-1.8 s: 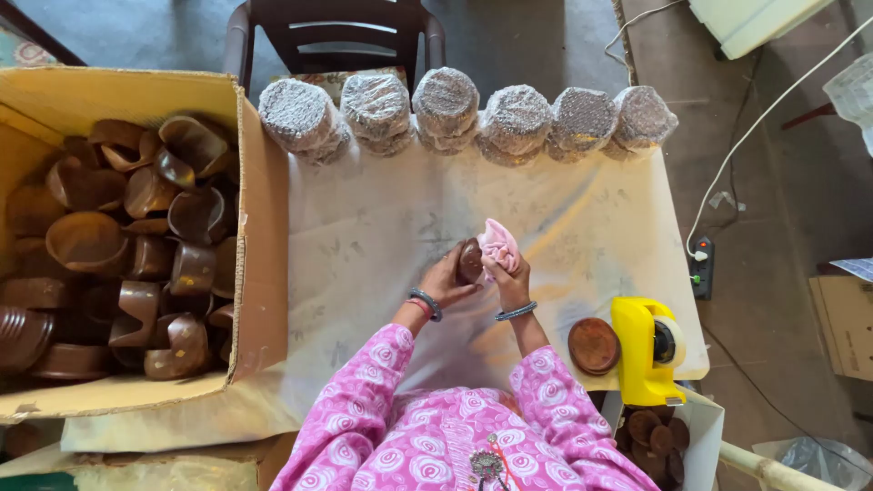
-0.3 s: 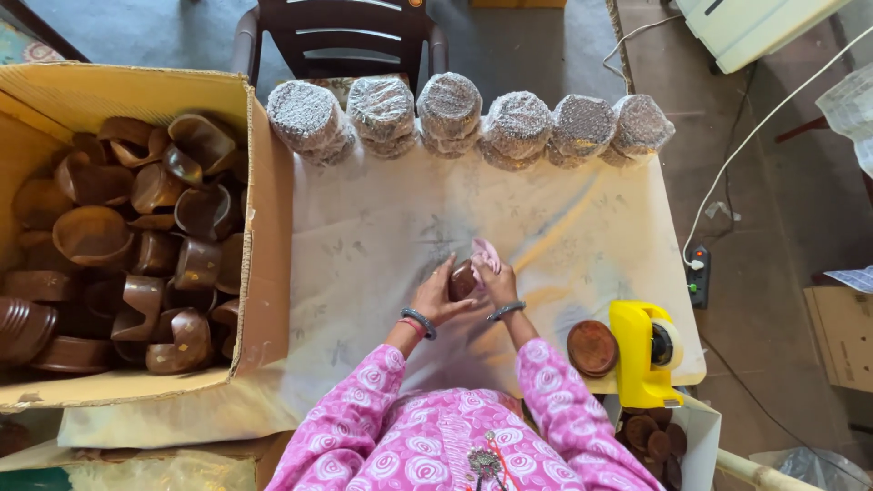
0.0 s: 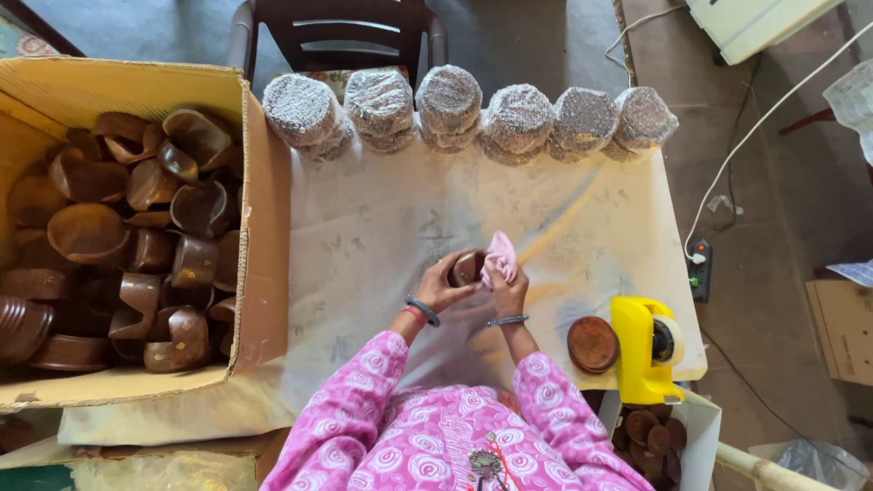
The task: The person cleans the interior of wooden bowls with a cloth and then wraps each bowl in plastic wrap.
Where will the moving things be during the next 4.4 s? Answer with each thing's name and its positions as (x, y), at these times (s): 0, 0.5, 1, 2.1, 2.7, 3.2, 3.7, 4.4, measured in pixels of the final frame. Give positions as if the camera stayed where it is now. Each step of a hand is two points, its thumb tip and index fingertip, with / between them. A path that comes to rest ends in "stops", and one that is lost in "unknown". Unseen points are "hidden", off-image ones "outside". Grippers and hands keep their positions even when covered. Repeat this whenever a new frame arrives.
notched brown wooden bowl: (467, 269) (461, 263) (446, 271) (440, 258) (468, 246) (455, 256) (451, 262) (450, 264)
pink cloth: (499, 258) (490, 247) (460, 254) (476, 246) (463, 268) (467, 266) (461, 263) (456, 263)
left hand: (479, 288)/(470, 250) (466, 285)/(458, 250) (444, 272)/(446, 261) (431, 257)/(422, 232) (452, 252)/(459, 226) (447, 253)/(463, 249) (437, 247)/(462, 243) (434, 242)/(459, 240)
right hand: (489, 264)/(492, 260) (486, 244)/(487, 241) (458, 261)/(460, 252) (468, 250)/(484, 246) (458, 271)/(460, 257) (471, 252)/(458, 245) (458, 260)/(450, 251) (454, 262)/(444, 260)

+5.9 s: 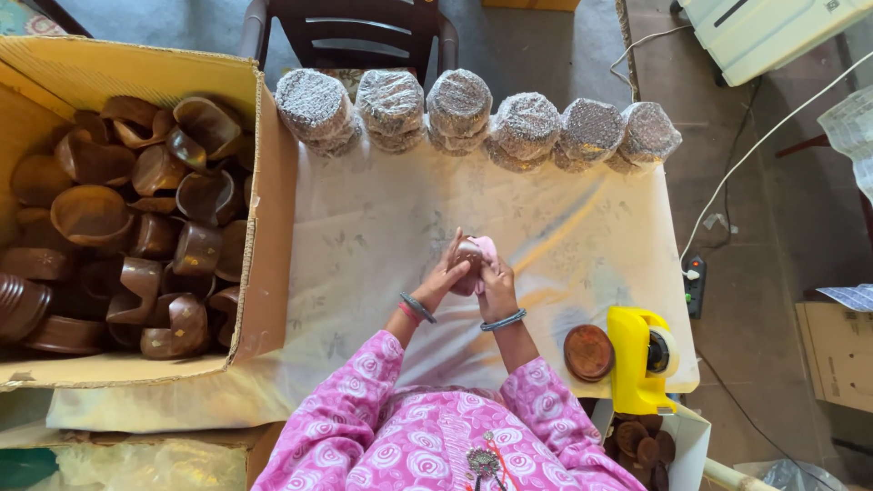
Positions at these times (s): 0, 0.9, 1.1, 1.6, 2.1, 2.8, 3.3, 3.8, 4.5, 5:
notched brown wooden bowl: (467, 267) (450, 270) (459, 287) (458, 284) (457, 275) (457, 267) (453, 280) (447, 274) (457, 275) (441, 265)
pink cloth: (484, 254) (498, 249) (469, 255) (468, 248) (493, 262) (479, 263) (476, 276) (487, 265) (466, 273) (490, 265)
left hand: (465, 261)/(462, 232) (438, 241)/(459, 251) (454, 255)/(470, 269) (453, 256)/(472, 258) (463, 262)/(459, 244) (438, 256)/(454, 235) (444, 264)/(457, 245) (432, 249)/(455, 254) (449, 256)/(465, 254) (422, 242)/(446, 240)
right hand: (479, 264)/(473, 247) (500, 259)/(504, 236) (474, 267)/(465, 246) (478, 264)/(469, 242) (467, 294)/(458, 288) (478, 267)/(472, 255) (468, 272)/(472, 263) (479, 270)/(490, 269) (451, 279)/(453, 269) (500, 266)/(505, 258)

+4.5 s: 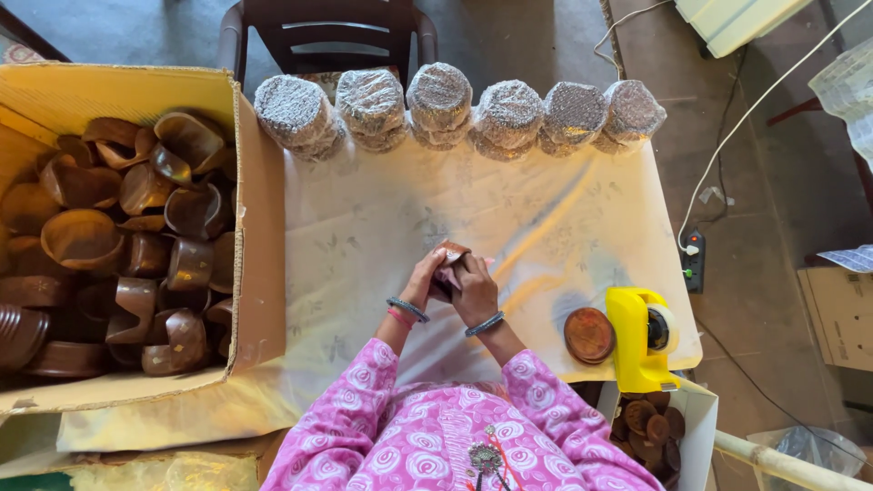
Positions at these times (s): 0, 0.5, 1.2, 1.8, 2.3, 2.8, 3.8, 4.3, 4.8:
notched brown wooden bowl: (449, 269) (431, 260) (452, 266) (448, 267) (421, 259) (462, 252) (491, 258) stops
pink cloth: (461, 266) (484, 257) (457, 271) (453, 280) (473, 286) (489, 342) (530, 268) (553, 280) (553, 280)
left hand: (440, 250)/(457, 248) (412, 238)/(437, 235) (435, 247)/(461, 257) (446, 256)/(447, 236) (399, 244)/(419, 240) (438, 246)/(439, 240) (457, 339)/(458, 335) (466, 318)/(470, 326) (483, 316)/(485, 325)
right hand: (445, 273)/(446, 263) (492, 256)/(497, 248) (452, 275)/(454, 252) (451, 283)/(446, 271) (477, 291)/(468, 271) (500, 354)/(485, 337) (535, 301)/(558, 279) (645, 439)/(645, 439) (615, 463)/(641, 466)

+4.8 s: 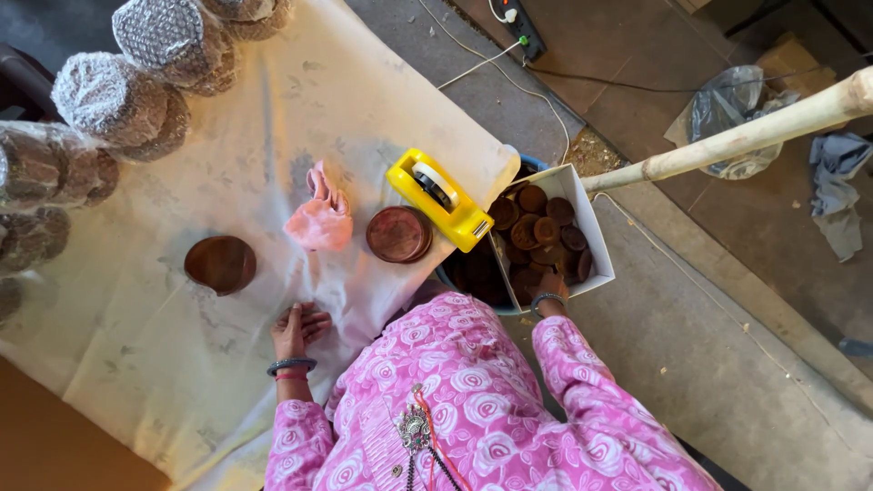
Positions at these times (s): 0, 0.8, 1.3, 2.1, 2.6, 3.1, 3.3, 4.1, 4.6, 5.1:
pink cloth: (318, 214) (318, 214) (318, 214) (318, 214) (318, 214) (318, 214) (318, 214) (318, 214) (318, 214) (265, 261)
yellow tape dispenser: (439, 199) (439, 199) (439, 199) (439, 199) (439, 199) (439, 199) (432, 187) (447, 174) (419, 156) (397, 173)
round wooden coaster with sticker: hidden hidden (553, 259) (542, 263) (443, 263) (374, 254) stops
small stack of dark wooden coasters: hidden hidden hidden (529, 274) (411, 286) (321, 283) stops
left hand: (297, 303)/(312, 304) (317, 299)/(330, 300) (316, 296)/(329, 298) (311, 299)/(326, 299) (311, 298)/(326, 298) (314, 298)/(329, 299) (314, 300)/(328, 300) (316, 300)/(331, 301) (317, 304)/(331, 304) (324, 295)/(329, 296)
right hand: (527, 288)/(549, 270) (566, 251)/(582, 243) (555, 253)/(569, 250) (531, 270)/(538, 241) (424, 276)/(431, 251) (376, 259)/(379, 229) (431, 219)/(458, 175) (442, 180)/(464, 114) (422, 156)/(427, 79) (312, 247)/(291, 197)

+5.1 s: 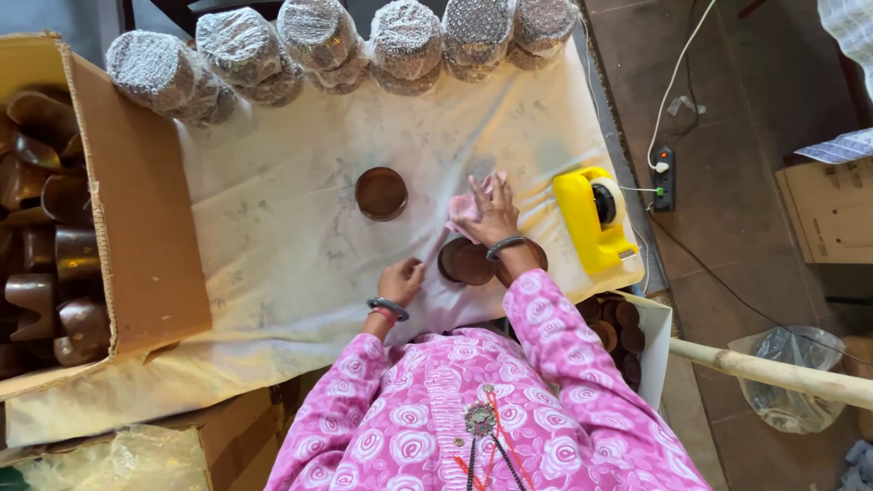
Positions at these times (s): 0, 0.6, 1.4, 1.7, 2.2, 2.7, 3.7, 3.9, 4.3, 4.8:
pink cloth: (472, 206) (501, 274) (502, 255) (453, 248) (395, 226) (393, 210) (391, 195) (376, 206) (383, 252) (365, 244)
round wooden coaster with sticker: (471, 263) (470, 262) (434, 242) (421, 249) (402, 240) (377, 228) (379, 225) (372, 233) (378, 242) (359, 229)
left hand: (421, 263)/(420, 267) (456, 279)/(470, 233) (431, 247)/(436, 216) (410, 244)/(411, 232) (369, 220)/(390, 194) (332, 213)/(370, 190) (348, 209)/(371, 185) (339, 210)/(368, 189) (359, 208)/(373, 204) (317, 214)/(345, 191)
right hand: (453, 221)/(470, 174) (501, 272)/(500, 256) (497, 269)/(499, 252) (443, 272)/(442, 256) (382, 248)/(383, 216) (377, 226)/(374, 209) (372, 213)/(365, 196) (364, 233)/(354, 212) (378, 243)/(375, 238) (359, 267)/(353, 241)

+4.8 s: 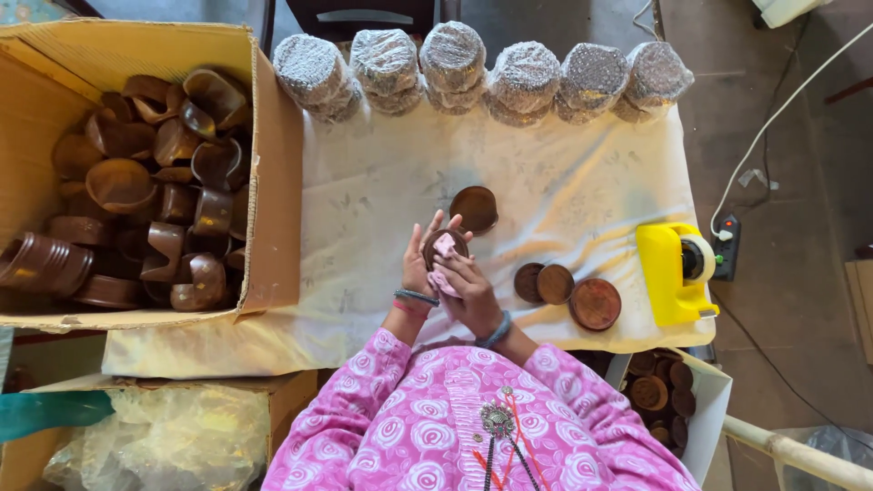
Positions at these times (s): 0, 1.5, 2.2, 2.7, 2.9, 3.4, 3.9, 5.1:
pink cloth: (443, 263) (442, 269) (450, 221) (458, 226) (455, 277) (437, 241) (446, 227) (489, 254)
round wooden coaster with sticker: (443, 248) (436, 254) (440, 257) (443, 253) (435, 248) hidden hidden (466, 240)
left hand: (415, 228)/(445, 211) (417, 226)/(445, 222) (414, 232)/(452, 222) (426, 229)/(446, 235) (412, 223)/(423, 226) (419, 231)/(461, 218) (424, 230)/(457, 220) (461, 244)/(457, 240)
right hand: (443, 283)/(443, 258) (440, 295)/(436, 267) (446, 230)/(442, 210) (455, 227)/(457, 213) (453, 260)/(452, 246) (438, 253)/(431, 228) (434, 259)/(430, 232) (486, 242)/(484, 243)

